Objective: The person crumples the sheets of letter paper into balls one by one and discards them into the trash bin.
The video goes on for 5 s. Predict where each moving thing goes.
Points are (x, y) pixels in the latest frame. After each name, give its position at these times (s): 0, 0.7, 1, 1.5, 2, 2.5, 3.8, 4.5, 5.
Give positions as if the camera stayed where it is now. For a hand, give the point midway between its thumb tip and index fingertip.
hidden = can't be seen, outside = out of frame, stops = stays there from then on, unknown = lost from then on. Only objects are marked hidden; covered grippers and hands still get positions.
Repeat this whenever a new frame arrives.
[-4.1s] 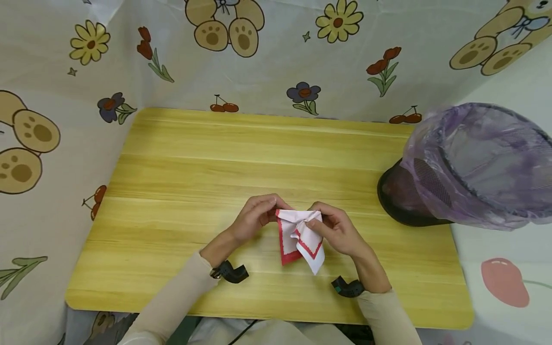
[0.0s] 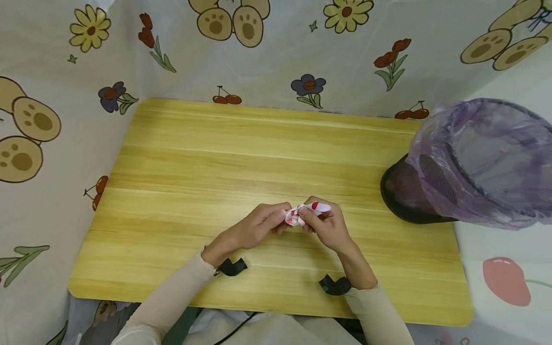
white letter paper with red border: (300, 214) (298, 212) (296, 209) (293, 214) (295, 218) (297, 212) (306, 217) (295, 226) (297, 219)
left hand: (291, 222) (294, 224) (290, 221) (291, 222) (290, 222) (291, 217) (303, 223) (296, 230) (293, 226)
right hand: (303, 215) (301, 217) (303, 211) (300, 218) (305, 219) (302, 215) (310, 226) (301, 231) (298, 223)

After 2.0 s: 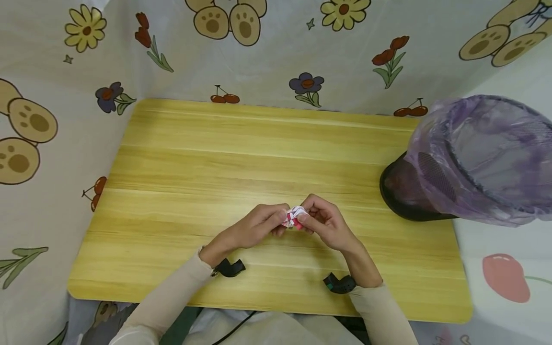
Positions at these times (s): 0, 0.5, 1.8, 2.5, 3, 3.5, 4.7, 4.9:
white letter paper with red border: (294, 218) (296, 212) (305, 216) (295, 225) (296, 218) (302, 224) (297, 235) (296, 236)
left hand: (289, 221) (290, 216) (302, 222) (296, 229) (292, 225) (298, 229) (297, 244) (295, 243)
right hand: (304, 218) (301, 214) (309, 225) (300, 230) (297, 222) (309, 220) (303, 237) (304, 237)

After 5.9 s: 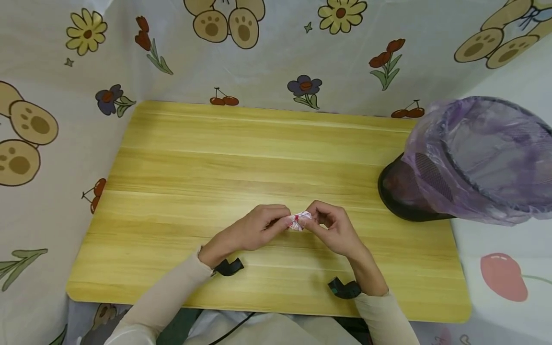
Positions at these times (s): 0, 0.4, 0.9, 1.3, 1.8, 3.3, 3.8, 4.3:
white letter paper with red border: (299, 220) (300, 217) (296, 214) (297, 218) (291, 209) (331, 189) (409, 149) (493, 132)
left hand: (292, 226) (291, 221) (291, 219) (294, 229) (294, 223) (333, 190) (408, 151) (491, 133)
right hand: (308, 224) (306, 219) (304, 215) (304, 220) (300, 213) unknown

